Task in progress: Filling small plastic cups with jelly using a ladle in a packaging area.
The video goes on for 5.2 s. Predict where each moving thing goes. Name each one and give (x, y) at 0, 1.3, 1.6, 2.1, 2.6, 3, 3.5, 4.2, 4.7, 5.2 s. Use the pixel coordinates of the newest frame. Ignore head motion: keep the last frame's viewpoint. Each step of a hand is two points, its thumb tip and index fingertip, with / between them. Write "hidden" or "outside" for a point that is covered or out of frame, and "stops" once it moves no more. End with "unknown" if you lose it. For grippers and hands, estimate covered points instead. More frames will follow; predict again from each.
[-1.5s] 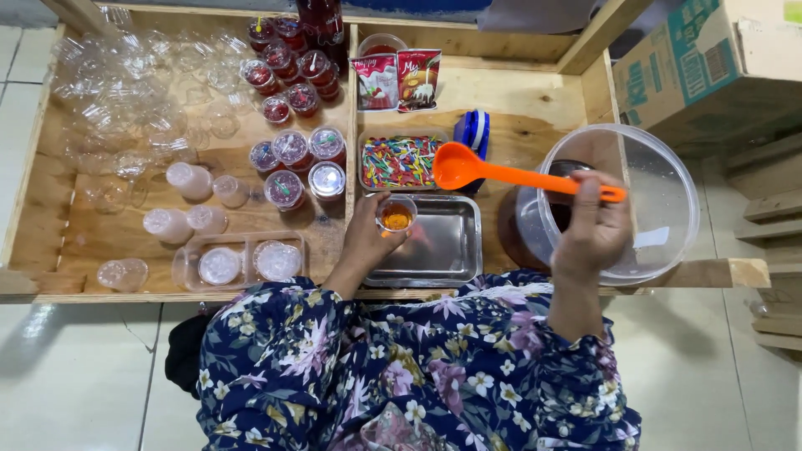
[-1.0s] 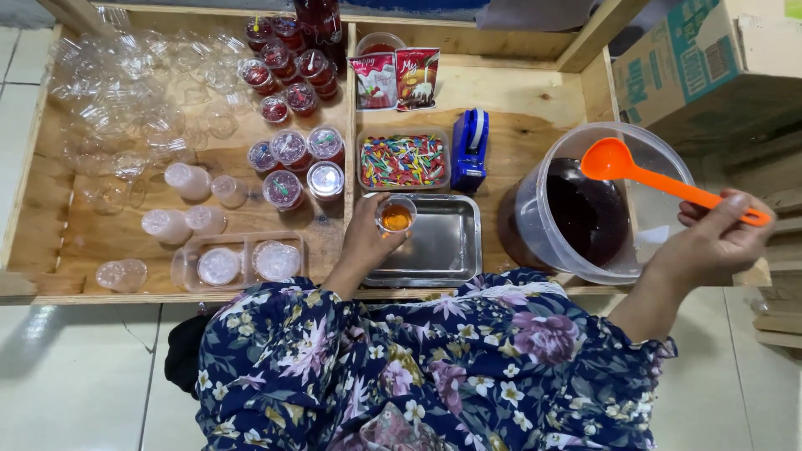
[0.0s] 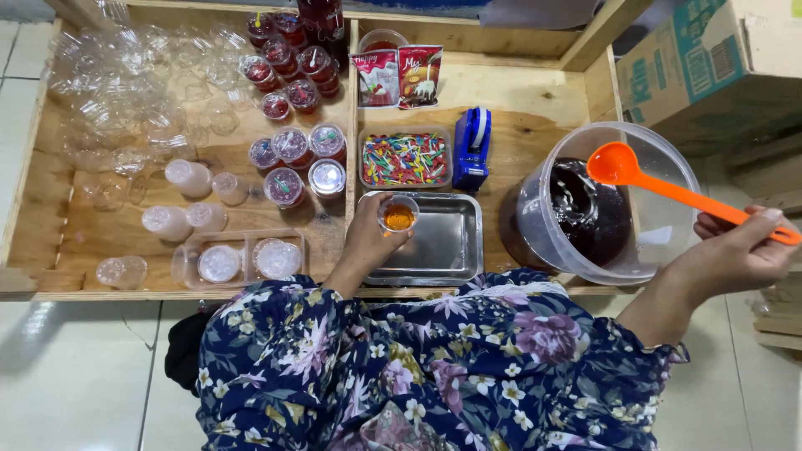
orange plastic ladle: (679, 193) (491, 187) (661, 175) (620, 198) (669, 200) (617, 186) (452, 203) (605, 172) (620, 196) (637, 201)
right hand: (783, 215)/(758, 209) (560, 176)/(547, 179) (766, 206)/(748, 196) (660, 190)/(658, 189) (760, 206)/(745, 208) (721, 197)/(706, 195) (494, 206)/(486, 210) (690, 199)/(679, 189) (665, 185)/(664, 188) (709, 189)/(695, 196)

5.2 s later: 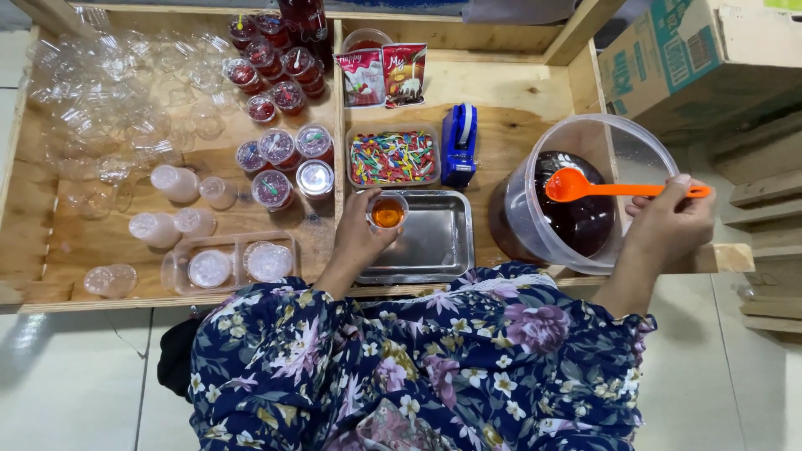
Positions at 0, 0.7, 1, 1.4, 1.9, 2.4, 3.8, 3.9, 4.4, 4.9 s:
orange plastic ladle: (620, 189) (531, 179) (453, 195) (460, 190) (635, 166) (574, 191) (449, 199) (439, 202) (454, 195) (577, 160)
right hand: (689, 175)/(676, 182) (619, 170)/(600, 178) (499, 193)/(488, 199) (504, 185)/(493, 186) (728, 188)/(715, 182) (615, 175)/(612, 175) (493, 196)/(481, 203) (478, 205)/(471, 206) (498, 194)/(487, 197) (637, 174)/(629, 170)

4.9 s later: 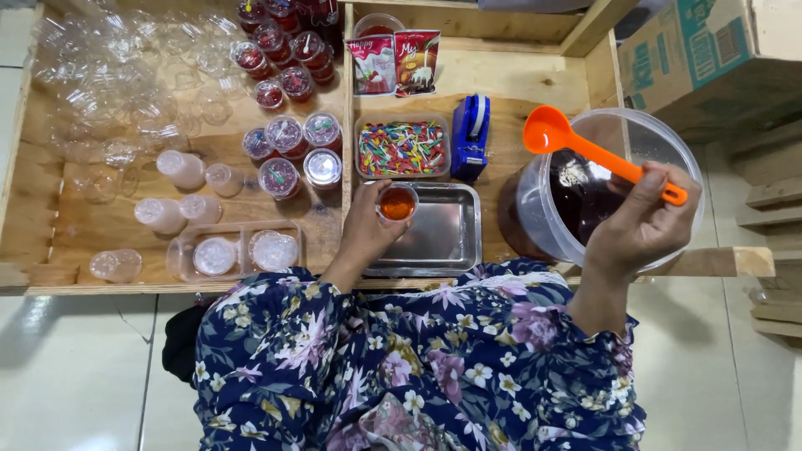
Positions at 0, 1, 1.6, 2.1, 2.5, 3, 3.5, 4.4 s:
orange plastic ladle: (597, 153) (639, 177) (634, 183) (655, 174) (488, 177) (445, 180) (454, 212) (441, 219)
right hand: (660, 169)/(652, 165) (699, 165)/(692, 170) (688, 169)/(684, 173) (768, 191)/(748, 185) (555, 168)/(540, 171) (489, 195)/(484, 195) (475, 180)/(475, 183) (469, 183)/(482, 167)

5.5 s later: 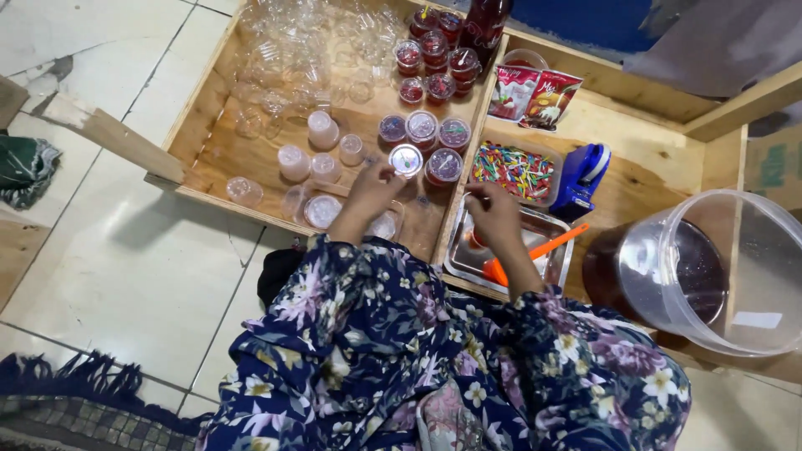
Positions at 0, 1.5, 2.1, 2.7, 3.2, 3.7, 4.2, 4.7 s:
small clear plastic cup of jelly: (477, 237) (477, 237) (490, 241) stops
clear round plastic lid: hidden (512, 218) (491, 239) stops
left hand: (406, 181)/(396, 174) (486, 186)/(482, 178) (480, 235)/(481, 220) (475, 235)/(479, 218) (487, 253)/(477, 247) (486, 239)/(475, 236) (488, 247)/(477, 233) (493, 242)/(479, 224)
right hand: (469, 199)/(468, 186) (526, 219)/(533, 212) (498, 243)/(500, 239) (495, 242)/(499, 239) (500, 235)/(506, 232) (503, 249)/(510, 244) (503, 242)/(508, 242) (503, 234)/(508, 230)

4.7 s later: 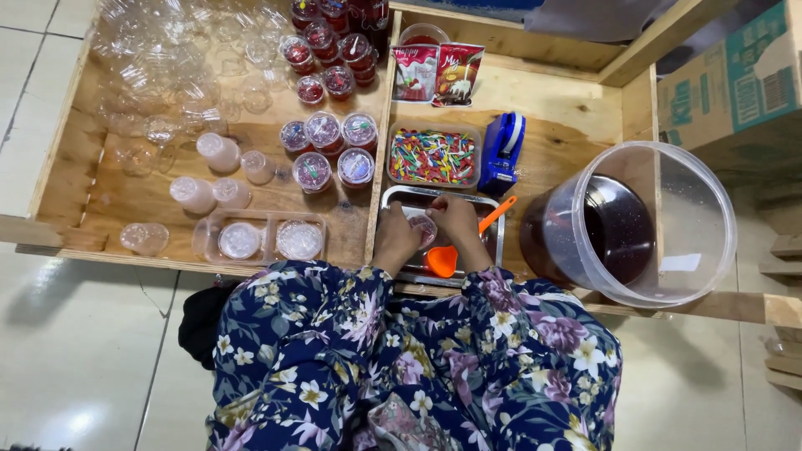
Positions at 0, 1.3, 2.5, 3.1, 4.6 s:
left hand: (417, 229)/(400, 213) (417, 229)/(410, 198) (422, 222)/(411, 186) (415, 229)/(406, 189) (418, 134)/(417, 143)
right hand: (429, 216)/(434, 210) (433, 220)/(437, 213) (433, 214)/(444, 206) (436, 226)/(441, 223) (431, 162)/(432, 164)

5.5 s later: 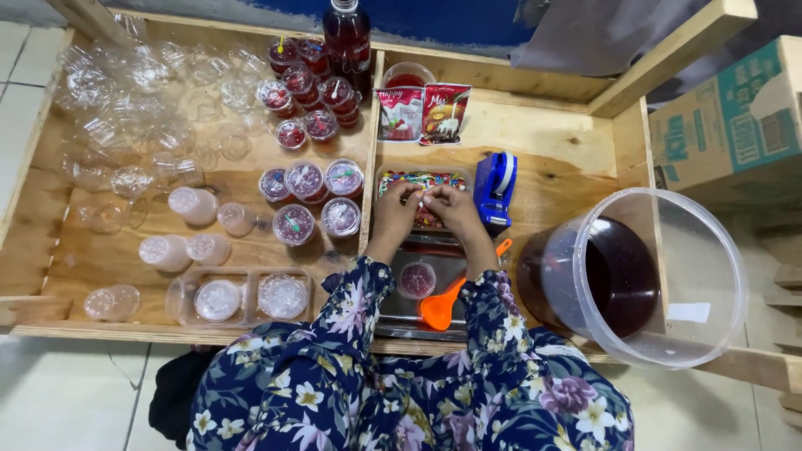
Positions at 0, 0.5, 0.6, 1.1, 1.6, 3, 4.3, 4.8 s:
tiny plastic jelly spoon: (421, 193) (418, 233) (416, 246) (412, 263) hidden (419, 278) (419, 278) hidden
strip of clear tape: hidden hidden hidden hidden hidden (492, 226) (430, 240) (418, 255)
left hand: (421, 195)/(422, 189) (409, 236)/(409, 236) (407, 246)/(409, 247) (409, 267)/(404, 270) (426, 241)/(426, 240) (493, 230)/(490, 226) (420, 251)/(418, 237) (422, 260)/(422, 256)
right hand: (426, 199)/(427, 195) (427, 232)/(431, 223) (424, 240)/(427, 231) (416, 260)/(417, 255) (495, 204)/(493, 200) (494, 230)/(496, 230) (442, 233)/(441, 227) (419, 250)/(419, 249)

